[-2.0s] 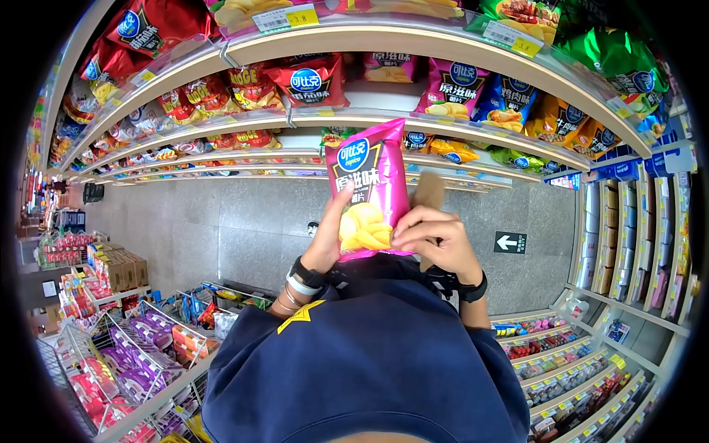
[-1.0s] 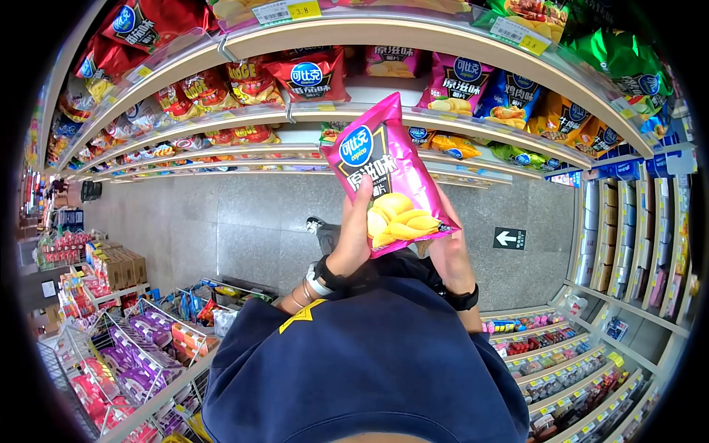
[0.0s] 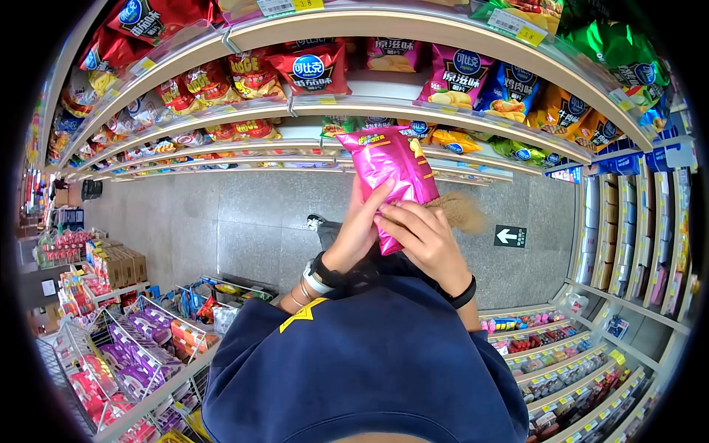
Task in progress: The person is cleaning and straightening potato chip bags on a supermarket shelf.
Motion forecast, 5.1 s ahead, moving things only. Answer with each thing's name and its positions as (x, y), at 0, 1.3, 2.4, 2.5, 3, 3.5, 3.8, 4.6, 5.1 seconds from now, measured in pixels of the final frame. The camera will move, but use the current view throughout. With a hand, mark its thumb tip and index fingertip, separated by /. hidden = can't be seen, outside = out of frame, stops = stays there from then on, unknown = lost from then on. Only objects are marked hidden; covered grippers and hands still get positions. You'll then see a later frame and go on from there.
pink potato chip bag: (391, 179) (409, 211) (416, 219) (415, 217) (411, 228) (409, 212) (397, 217) (382, 166) (370, 173)
brown cleaning cloth: (456, 213) (430, 250) (455, 241) (456, 236) (449, 233) (445, 231) (434, 233) (425, 192) (428, 180)
left hand: (389, 183)/(378, 160) (399, 236)/(389, 182) (416, 237)/(408, 193) (416, 235)/(408, 191) (415, 246)/(411, 188) (340, 435)/(485, 399) (347, 281)/(397, 205) (343, 202)/(285, 117) (370, 184)/(356, 160)
right hand: (400, 239)/(386, 219) (434, 197)/(440, 189) (454, 203)/(461, 194) (450, 206)/(456, 197) (449, 197)/(451, 189) (447, 183)/(449, 187) (433, 186)/(436, 188) (446, 137)/(446, 151) (440, 126)/(442, 123)

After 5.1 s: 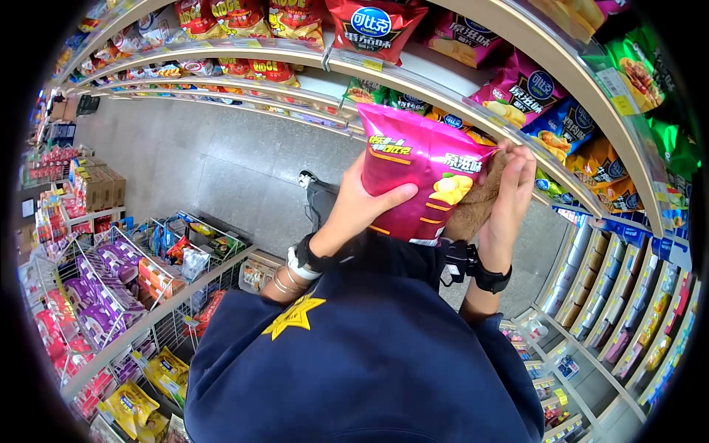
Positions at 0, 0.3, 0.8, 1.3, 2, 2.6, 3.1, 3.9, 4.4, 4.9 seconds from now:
pink potato chip bag: (415, 174) (389, 175) (399, 184) (418, 204) (384, 157) (399, 158) (397, 160) (397, 158) (429, 180) (446, 191)
brown cleaning cloth: (476, 205) (486, 184) (438, 218) (474, 185) (441, 231) (431, 208) (441, 217) (405, 240) (454, 250) (459, 241)
left hand: (412, 187)/(399, 150) (380, 171)/(380, 158) (379, 159)/(392, 158) (402, 180)/(407, 174) (358, 143)/(376, 140) (358, 141)/(391, 140) (351, 143)/(388, 135) (350, 144)/(389, 133) (375, 168)/(411, 156) (407, 168)/(420, 159)
right hand: (513, 154)/(511, 148) (531, 160)/(531, 156) (423, 227)/(427, 218) (469, 173)/(479, 168) (474, 210)/(480, 201) (407, 218)/(410, 208) (460, 203)/(465, 194) (406, 232)/(404, 224) (444, 234)/(455, 224) (440, 249)/(437, 245)

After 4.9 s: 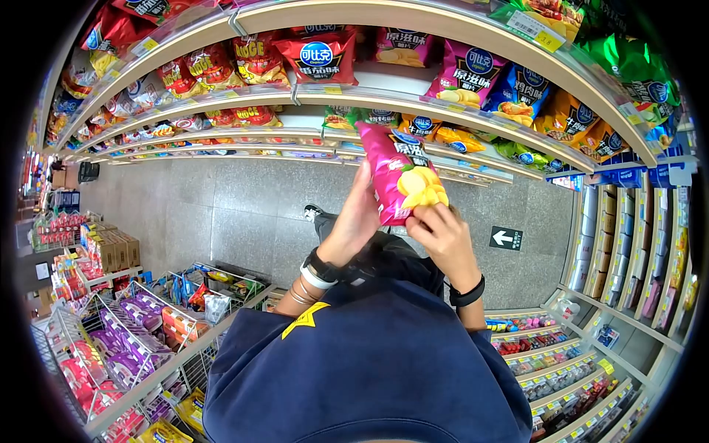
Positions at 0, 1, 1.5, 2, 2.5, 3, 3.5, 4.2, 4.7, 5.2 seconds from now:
pink potato chip bag: (403, 174) (416, 131) (408, 68) (407, 55) (400, 60) stops
brown cleaning cloth: (431, 217) (439, 202) (432, 150) (416, 125) (415, 138) (405, 158) (391, 198) (371, 180) (385, 176) (440, 165)
left hand: (368, 165)/(384, 158) (398, 157)/(377, 106) (401, 94)/(367, 46) (399, 72)/(368, 42) (392, 86)/(359, 51) (407, 179)/(404, 138) (393, 196)/(392, 183) (387, 132)/(385, 107) (343, 154)/(337, 130) (301, 56)/(275, 37)
right hand: (418, 230)/(413, 226) (438, 175)/(442, 160) (428, 97)/(439, 90) (422, 77)/(436, 72) (414, 88)/(421, 82) (404, 140)/(402, 130) (397, 204)/(397, 178) (369, 207)/(362, 200) (411, 185)/(394, 173) (473, 182)/(455, 160)

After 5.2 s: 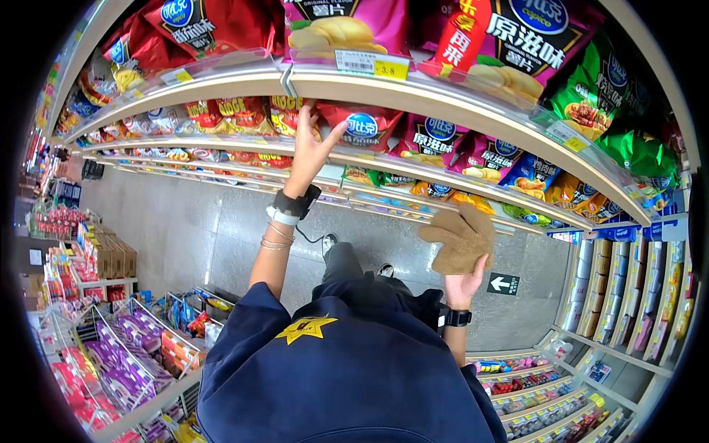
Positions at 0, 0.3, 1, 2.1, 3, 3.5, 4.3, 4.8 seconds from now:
red potato chip bag: (359, 128) (359, 130) (391, 224) (457, 288) (432, 264) (414, 261) (436, 267) (426, 263)
brown cleaning cloth: (460, 238) (446, 235) (438, 199) (485, 259) (476, 274) (457, 276) (462, 291) (464, 276)
left hand: (347, 125)/(319, 98) (333, 110)/(333, 104) (360, 194)/(361, 193) (460, 315)/(451, 259) (439, 281)/(420, 248) (439, 285)/(428, 253) (438, 271)/(427, 243) (427, 262)/(413, 237)
right hand: (488, 256)/(473, 234) (478, 249)/(467, 226) (428, 239)/(450, 205) (501, 268)/(493, 257) (445, 281)/(458, 259) (435, 288)/(444, 268) (466, 280)/(448, 263) (463, 280)/(451, 262)

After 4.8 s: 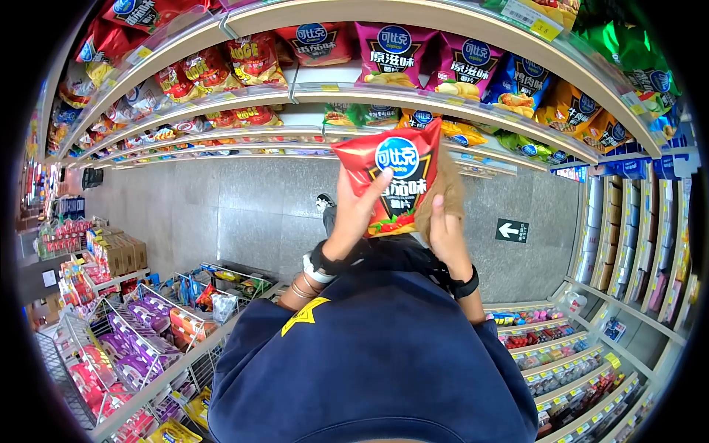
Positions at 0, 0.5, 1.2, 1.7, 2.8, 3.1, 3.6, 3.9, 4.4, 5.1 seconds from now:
red potato chip bag: (393, 179) (400, 190) (367, 172) (371, 166) (387, 217) (400, 224) (404, 227) (391, 210) (376, 184) (382, 194)
brown cleaning cloth: (443, 194) (447, 168) (430, 219) (435, 197) (439, 172) (450, 177) (462, 172) (460, 182) (430, 201) (435, 171)
left hand: (389, 173)/(373, 150) (397, 184)/(385, 160) (352, 164)/(345, 147) (357, 186)/(345, 152) (384, 219)/(389, 178) (388, 237)/(396, 179) (394, 240)/(403, 183) (377, 212)/(391, 184) (354, 170)/(391, 170) (357, 170)/(396, 167)
right hand: (439, 196)/(427, 181) (440, 186)/(433, 171) (411, 225)/(409, 209) (406, 223)/(410, 214) (427, 223)/(427, 188) (459, 191)/(449, 167) (508, 191)/(489, 163) (445, 218)/(441, 186) (414, 225)/(412, 193) (414, 201)/(408, 191)

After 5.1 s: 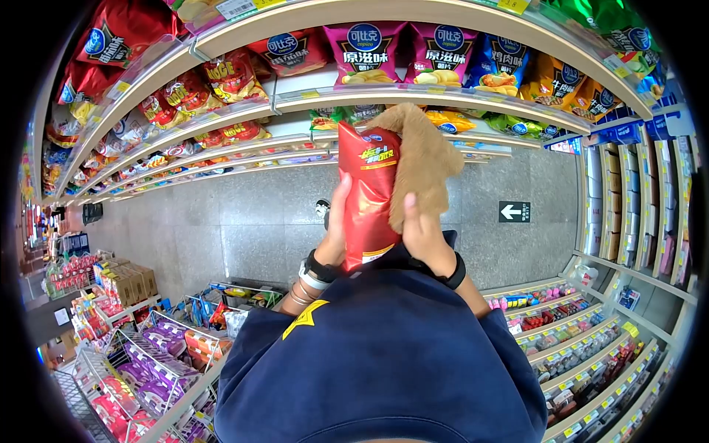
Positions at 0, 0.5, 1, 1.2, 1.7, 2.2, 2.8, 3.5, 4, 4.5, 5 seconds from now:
red potato chip bag: (371, 194) (370, 194) (384, 207) (389, 198) (363, 172) (323, 144) (325, 153) (325, 147) (333, 149) (344, 155) (348, 156)
brown cleaning cloth: (421, 164) (417, 200) (430, 196) (438, 198) (420, 168) (436, 161) (405, 161) (386, 196) (401, 181) (402, 200) (445, 125)
left hand: (342, 173)/(382, 165) (335, 180)/(373, 165) (349, 178)/(381, 156) (361, 178)/(365, 160) (369, 184)/(348, 161) (299, 153)/(305, 143) (305, 154)/(327, 142) (296, 156)/(317, 138) (307, 162)/(325, 143) (317, 164)/(341, 146) (326, 159)/(338, 145)
right hand: (403, 196)/(397, 187) (420, 199)/(392, 213) (413, 211)/(398, 185) (419, 187)/(418, 162) (403, 196)/(403, 170) (439, 180)/(430, 158) (397, 194)/(398, 176) (395, 195)/(371, 180) (388, 172)/(383, 164) (399, 169)/(393, 158) (416, 164)/(419, 148)

